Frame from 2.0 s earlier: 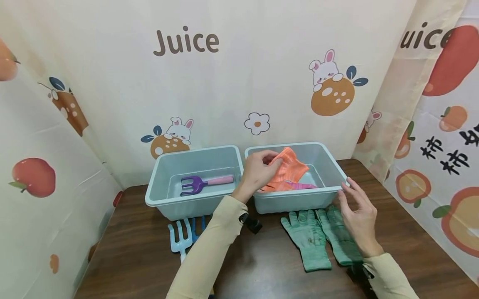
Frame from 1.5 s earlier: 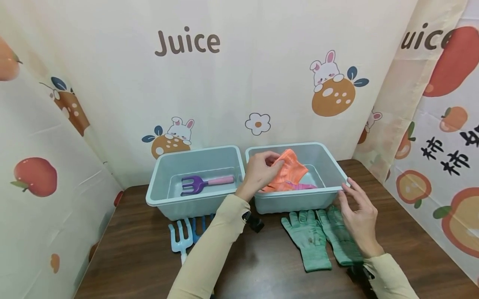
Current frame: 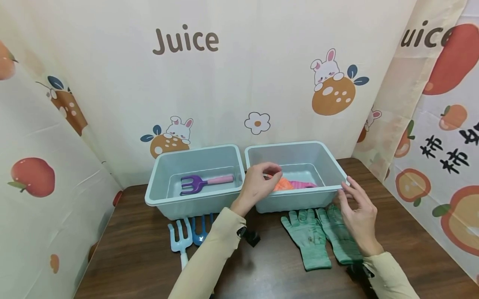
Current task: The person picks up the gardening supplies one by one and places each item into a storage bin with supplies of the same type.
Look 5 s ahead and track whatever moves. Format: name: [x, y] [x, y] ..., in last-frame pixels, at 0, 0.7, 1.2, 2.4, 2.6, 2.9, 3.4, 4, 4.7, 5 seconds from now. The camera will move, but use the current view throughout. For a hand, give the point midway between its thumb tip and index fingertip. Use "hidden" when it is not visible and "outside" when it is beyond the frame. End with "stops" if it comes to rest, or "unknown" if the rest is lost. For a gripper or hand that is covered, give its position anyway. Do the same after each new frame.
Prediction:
left hand: [283, 173] [288, 182] [291, 187] [296, 200] [297, 202] [303, 209] [307, 216] [307, 218] [308, 223] [307, 224]

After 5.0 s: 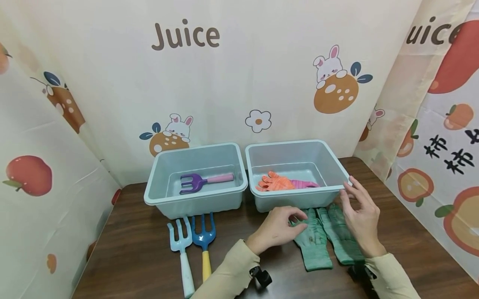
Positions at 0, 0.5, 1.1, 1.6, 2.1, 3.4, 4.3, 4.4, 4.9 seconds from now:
green glove with dark stains: [313, 238] [313, 238] [313, 238] [313, 238] [312, 240] [307, 250] stops
left hand: [309, 224] [309, 228] [310, 234] [310, 237] [308, 239] [304, 254] [307, 248] stops

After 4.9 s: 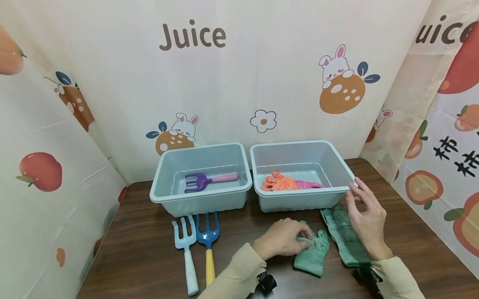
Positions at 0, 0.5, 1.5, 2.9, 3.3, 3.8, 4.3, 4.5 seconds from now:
green glove with dark stains: [312, 248] [312, 248] [313, 243] [315, 237] [314, 235] stops
left hand: [313, 246] [313, 244] [315, 238] [315, 231] [315, 230] stops

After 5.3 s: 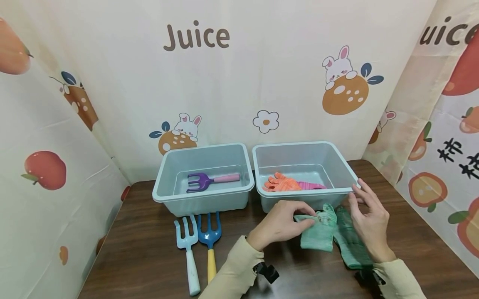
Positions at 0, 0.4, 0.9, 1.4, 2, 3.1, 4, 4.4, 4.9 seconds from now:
green glove with dark stains: [319, 227] [320, 224] [319, 221] [317, 214] [316, 206] [315, 195] [311, 184] [311, 181] [311, 178]
left hand: [317, 222] [316, 218] [315, 214] [312, 206] [311, 198] [307, 186] [301, 174] stops

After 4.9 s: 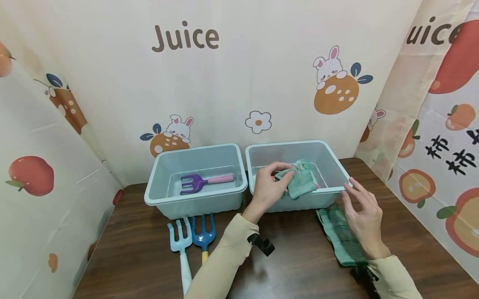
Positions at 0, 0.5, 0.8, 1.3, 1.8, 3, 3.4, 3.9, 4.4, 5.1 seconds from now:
green glove with dark stains: [300, 179] [299, 175] [299, 174] [294, 171] [281, 183] stops
left hand: [296, 171] [293, 166] [292, 165] [290, 164] [293, 169] [301, 181] [310, 199] [321, 217] [324, 229] [328, 236]

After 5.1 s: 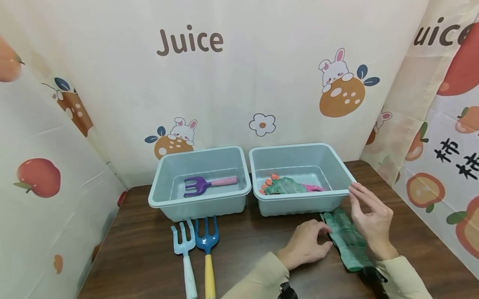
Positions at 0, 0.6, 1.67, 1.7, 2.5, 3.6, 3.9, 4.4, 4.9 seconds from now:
green glove: [346, 240] [346, 240] [341, 243] [340, 243] [340, 248] [341, 245] [341, 240] [341, 235] [341, 235]
left hand: [334, 240] [344, 250] [338, 252] [337, 252] [334, 252] [334, 242] [332, 237] [331, 231] [332, 230]

